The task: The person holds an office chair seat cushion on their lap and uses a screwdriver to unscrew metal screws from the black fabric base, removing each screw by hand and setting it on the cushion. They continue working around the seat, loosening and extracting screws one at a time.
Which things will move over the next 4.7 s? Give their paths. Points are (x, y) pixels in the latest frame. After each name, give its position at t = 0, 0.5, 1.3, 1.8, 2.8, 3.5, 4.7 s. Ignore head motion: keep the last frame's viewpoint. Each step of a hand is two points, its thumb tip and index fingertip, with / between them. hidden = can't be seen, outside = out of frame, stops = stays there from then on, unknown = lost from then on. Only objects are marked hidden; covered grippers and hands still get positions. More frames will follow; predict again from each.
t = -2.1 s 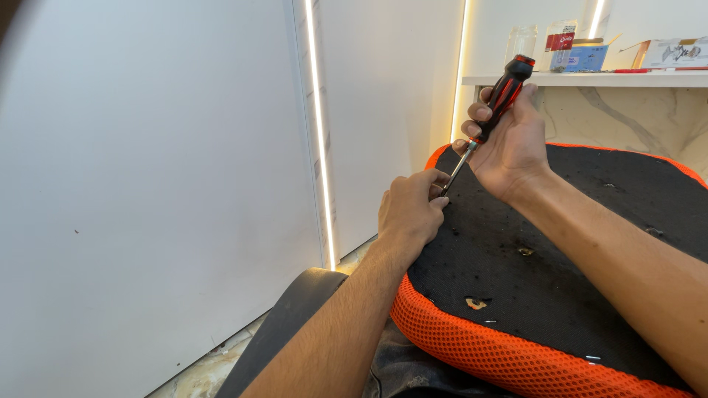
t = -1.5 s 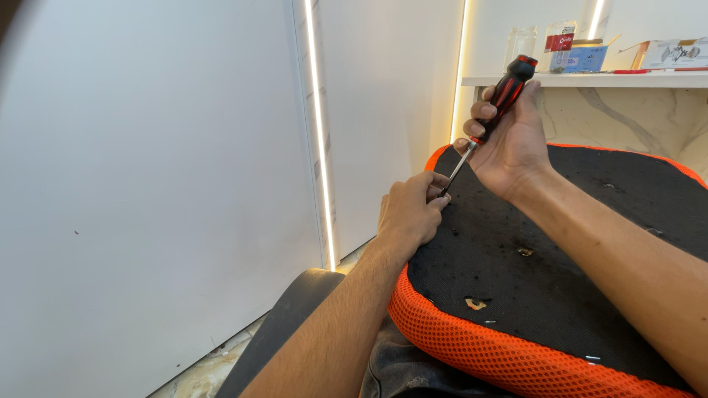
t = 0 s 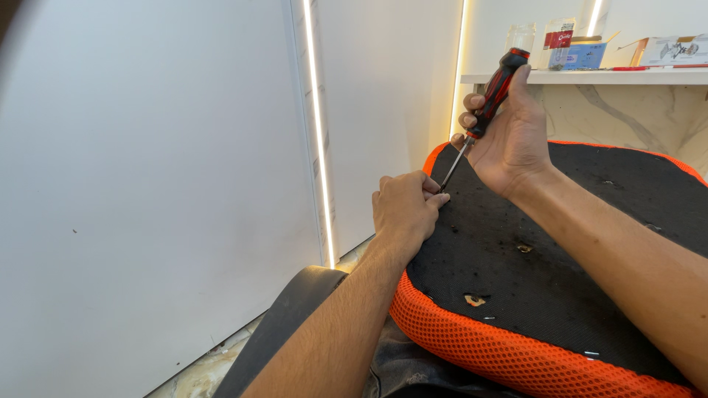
left hand: (444, 198)/(435, 198) (447, 199)/(433, 200) (442, 199)/(436, 192) (443, 198)/(437, 195) (440, 171)/(429, 188) (443, 198)/(436, 195) (442, 197)/(438, 191)

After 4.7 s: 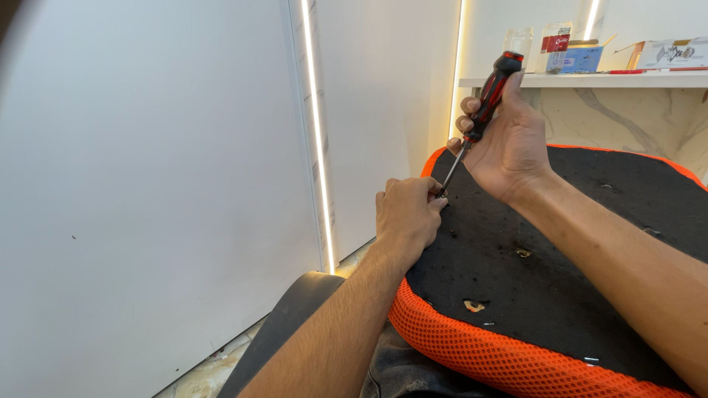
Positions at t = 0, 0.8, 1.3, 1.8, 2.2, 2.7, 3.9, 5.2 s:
red and black screwdriver: (488, 105) (497, 105) (502, 108) (495, 109) (504, 103) (486, 107) (491, 103) (490, 101)
left hand: (442, 202)/(438, 196) (443, 201)/(438, 197) (444, 201)/(439, 197) (445, 201)/(438, 197) (445, 200)/(439, 199) (447, 198)/(439, 200) (457, 201)/(435, 206) (457, 195)/(439, 201)
right hand: (526, 73)/(488, 101) (543, 70)/(488, 93) (556, 79)/(499, 99) (544, 79)/(489, 99) (561, 67)/(500, 89) (529, 66)/(486, 100) (533, 67)/(492, 95) (537, 61)/(485, 86)

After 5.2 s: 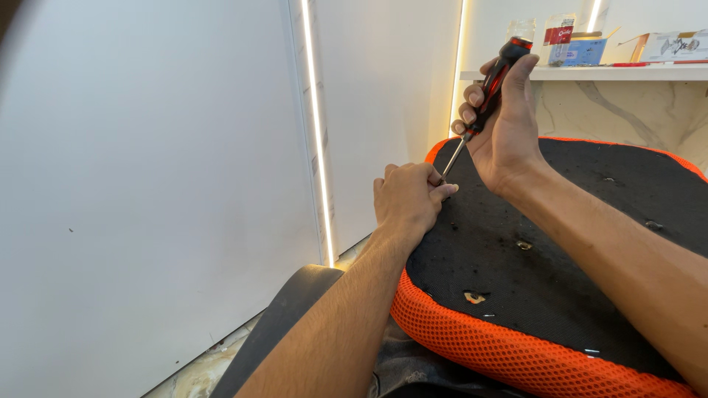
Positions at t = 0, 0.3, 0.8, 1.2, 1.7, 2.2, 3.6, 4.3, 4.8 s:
right hand: (542, 49)/(487, 76) (551, 49)/(495, 72) (548, 48)/(489, 75) (531, 46)/(471, 81) (547, 61)/(488, 94) (551, 63)/(492, 87) (542, 55)/(483, 81) (539, 59)/(484, 89) (536, 60)/(477, 86)

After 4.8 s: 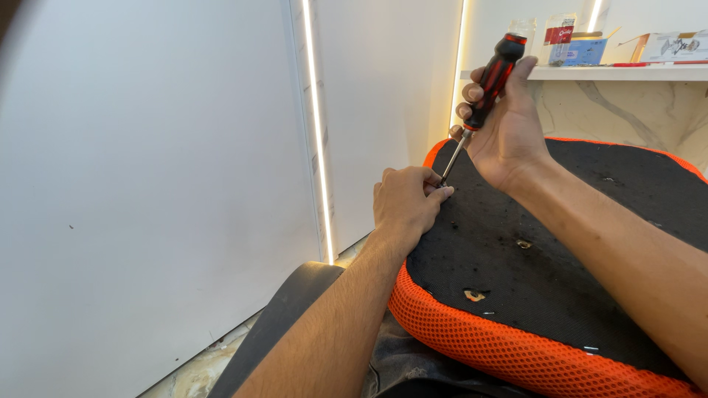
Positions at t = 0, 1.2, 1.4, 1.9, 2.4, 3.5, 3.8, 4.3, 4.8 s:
right hand: (537, 58)/(478, 84) (533, 68)/(481, 101) (520, 66)/(476, 95) (533, 75)/(485, 95) (540, 81)/(490, 107) (524, 65)/(481, 102) (529, 62)/(473, 101) (520, 66)/(481, 97) (526, 65)/(477, 97)

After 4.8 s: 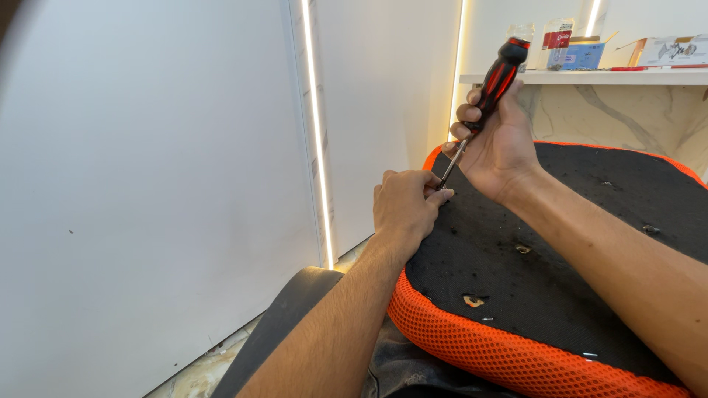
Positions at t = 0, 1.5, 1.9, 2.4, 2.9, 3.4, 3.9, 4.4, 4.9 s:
right hand: (523, 71)/(475, 103) (533, 80)/(488, 105) (526, 80)/(480, 103) (535, 87)/(488, 107) (535, 80)/(487, 104) (532, 76)/(480, 100) (512, 76)/(478, 106) (518, 72)/(470, 103) (527, 75)/(486, 106)

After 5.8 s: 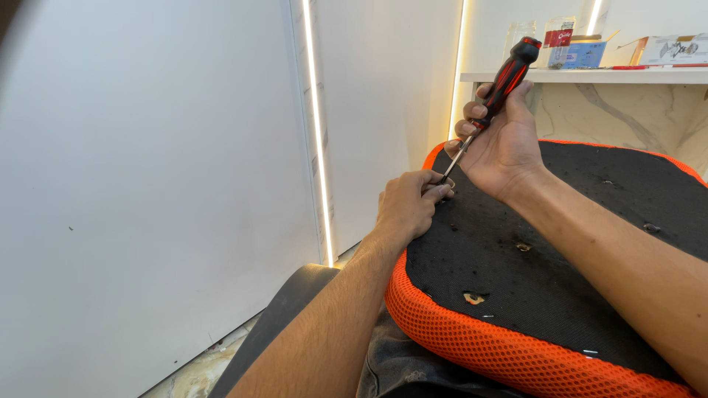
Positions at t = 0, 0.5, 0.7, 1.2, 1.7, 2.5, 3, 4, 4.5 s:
left hand: (445, 186)/(448, 184) (453, 190)/(437, 190) (456, 188)/(437, 194) (453, 186)/(447, 189) (453, 182)/(447, 185) stops
right hand: (535, 73)/(482, 96) (536, 75)/(492, 102) (536, 70)/(488, 96) (536, 69)/(488, 104) (530, 66)/(474, 97) (529, 58)/(473, 97) (522, 67)/(483, 101) (535, 78)/(487, 100) (538, 76)/(494, 105)

